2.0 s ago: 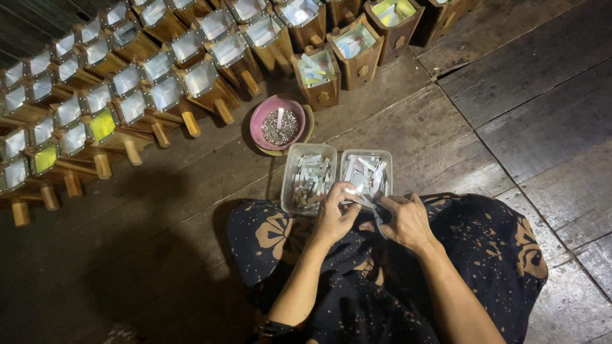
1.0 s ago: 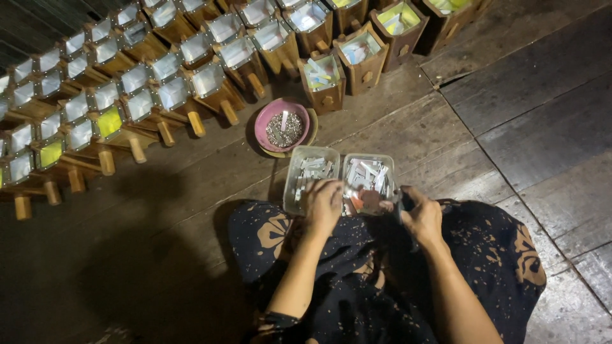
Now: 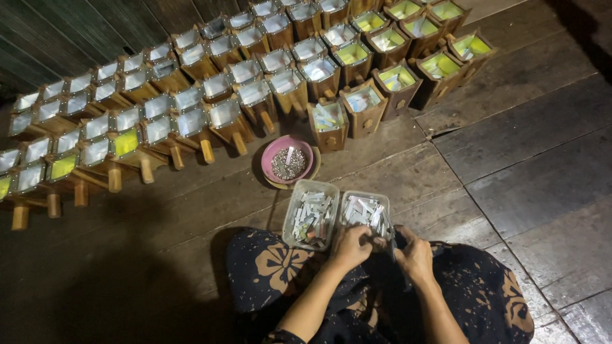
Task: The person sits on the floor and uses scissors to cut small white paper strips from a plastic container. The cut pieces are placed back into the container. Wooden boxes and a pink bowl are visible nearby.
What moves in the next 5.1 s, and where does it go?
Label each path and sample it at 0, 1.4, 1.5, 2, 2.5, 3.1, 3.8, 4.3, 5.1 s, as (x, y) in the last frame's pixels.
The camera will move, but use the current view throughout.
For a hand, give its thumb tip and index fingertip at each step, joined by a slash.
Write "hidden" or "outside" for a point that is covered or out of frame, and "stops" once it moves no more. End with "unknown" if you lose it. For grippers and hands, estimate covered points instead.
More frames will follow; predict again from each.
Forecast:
dark-handled metal scissors: (392, 245) (374, 242) (374, 242) (373, 244) (379, 242) (373, 244) (372, 244) (377, 243) (372, 244)
left hand: (367, 245)/(371, 242) (368, 236)/(360, 224) (369, 237)/(360, 225) (368, 236)/(359, 227) (366, 233)/(356, 226) (362, 237)/(356, 226) (363, 239)/(356, 226) (358, 229)/(345, 223) (363, 237)/(355, 227)
right hand: (382, 245)/(391, 235) (375, 259)/(377, 240) (375, 260)/(377, 241) (377, 263)/(377, 244) (365, 254)/(375, 241) (373, 261)/(379, 246) (379, 262)/(380, 247) (361, 252)/(369, 240) (372, 259)/(377, 245)

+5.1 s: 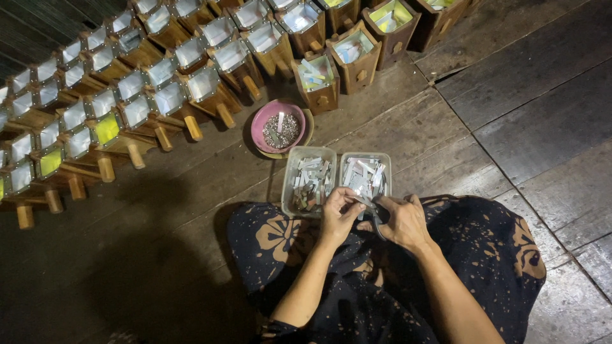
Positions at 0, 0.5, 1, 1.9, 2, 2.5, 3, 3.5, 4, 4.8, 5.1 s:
dark-handled metal scissors: (373, 209) (374, 209) (374, 209) (375, 210) (375, 210) (374, 211) (375, 210) (392, 202) stops
small white strip: (357, 197) (357, 196) (359, 197) (356, 197) (356, 197) (355, 199) (354, 198) (326, 194) hidden hidden hidden
left hand: (363, 204)/(354, 194) (365, 203)/(355, 196) (365, 203)/(353, 197) (363, 203)/(350, 193) (363, 206)/(351, 195) (361, 207)/(352, 195) (362, 207)/(351, 195) (339, 189)/(341, 185) (371, 160)/(373, 164) (368, 187)/(365, 178) (362, 192)/(365, 182)
right hand: (375, 225)/(378, 211) (379, 228)/(378, 211) (380, 228)/(379, 210) (379, 229)/(376, 209) (376, 228)/(373, 205) (381, 230)/(379, 211) (382, 229)/(382, 212) (389, 212)/(392, 192) stops

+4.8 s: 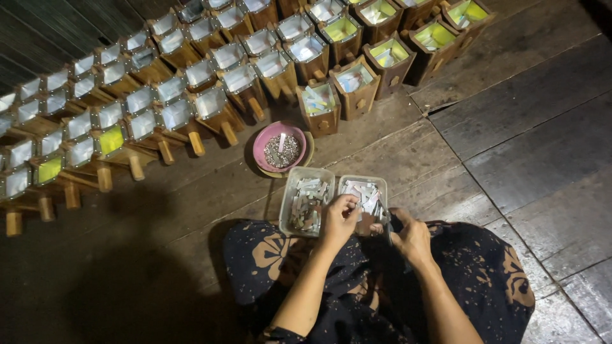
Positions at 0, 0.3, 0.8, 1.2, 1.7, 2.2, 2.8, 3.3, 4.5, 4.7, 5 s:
dark-handled metal scissors: (386, 223) (386, 223) (386, 224) (381, 225) (374, 226) stops
small white strip: (353, 205) (353, 209) (353, 212) (354, 211) (362, 215) (362, 216) (364, 216) (358, 211) (357, 216) (357, 217) (351, 210)
left hand: (360, 209)/(358, 201) (355, 214)/(358, 204) (361, 217)/(360, 206) (360, 215)/(360, 206) (367, 221)/(366, 215) (367, 223)/(366, 222) (368, 222)/(369, 221) (358, 218)/(358, 205) (359, 225)/(357, 213) (359, 224)/(356, 214) (352, 216)/(345, 207)
right hand: (378, 233)/(389, 215) (381, 235)/(388, 216) (380, 236)/(385, 217) (375, 241)/(382, 223) (372, 240)/(377, 222) (379, 246)/(378, 223) (379, 244)/(375, 222) (365, 241)/(374, 224) (379, 249)/(375, 227) (379, 249)/(375, 228) (367, 243)/(374, 227)

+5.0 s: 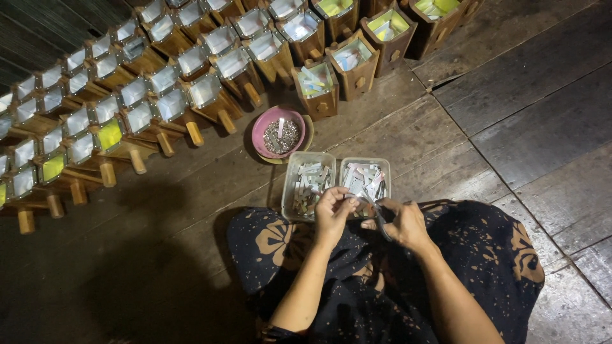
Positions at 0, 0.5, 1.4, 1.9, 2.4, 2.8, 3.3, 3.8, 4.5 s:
small white strip: (352, 195) (356, 194) (360, 201) (362, 200) (358, 196) (359, 203) stops
left hand: (352, 200)/(346, 192) (355, 200)/(352, 192) (364, 207)/(354, 195) (366, 206)/(355, 196) (362, 205)/(351, 195) (359, 209)/(350, 198) stops
right hand: (369, 227)/(376, 211) (365, 225)/(373, 211) (382, 230)/(378, 211) (382, 229)/(377, 208) (377, 226)/(378, 206) (372, 229)/(378, 212) (378, 230)/(375, 208) stops

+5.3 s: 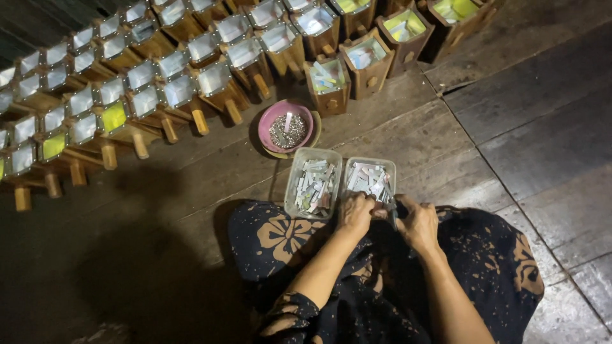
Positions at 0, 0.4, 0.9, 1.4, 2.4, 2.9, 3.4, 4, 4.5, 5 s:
dark-handled metal scissors: (393, 210) (394, 210) (393, 210) (382, 213) stops
left hand: (367, 214)/(371, 209) (369, 206)/(373, 206) (368, 205)/(366, 197) (372, 204)/(371, 199) (376, 207)/(374, 206) (374, 206)/(375, 200) (367, 203)/(364, 186) (366, 212)/(365, 194) (367, 212)/(365, 195) (362, 201)/(356, 193)
right hand: (385, 220)/(395, 202) (388, 220)/(397, 201) (382, 222)/(393, 202) (385, 230)/(385, 209) (388, 232)/(387, 211) (384, 228)/(384, 209) stops

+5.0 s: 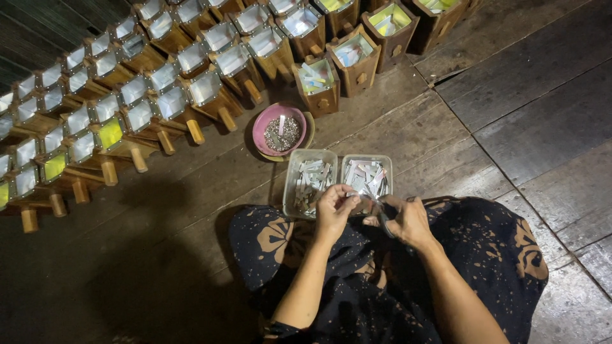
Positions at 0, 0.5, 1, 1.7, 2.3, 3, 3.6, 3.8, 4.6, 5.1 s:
dark-handled metal scissors: (381, 209) (380, 209) (377, 210) (378, 209) (381, 209) (377, 213) (379, 214) (379, 214) (406, 215) (430, 217)
left hand: (356, 198)/(350, 191) (359, 197)/(358, 187) (365, 206)/(357, 188) (365, 205)/(355, 191) (365, 203)/(355, 188) (363, 211)/(356, 197) (365, 211)/(357, 197) (366, 209)/(358, 196) (374, 209)/(373, 207) (398, 205)/(409, 193)
right hand: (380, 225)/(378, 206) (370, 225)/(379, 206) (382, 226)/(380, 210) (384, 226)/(378, 206) (375, 225)/(381, 205) (381, 231)/(379, 209) (387, 233)/(382, 214) (387, 231)/(381, 209) (397, 223)/(405, 205) (417, 218)/(423, 209)

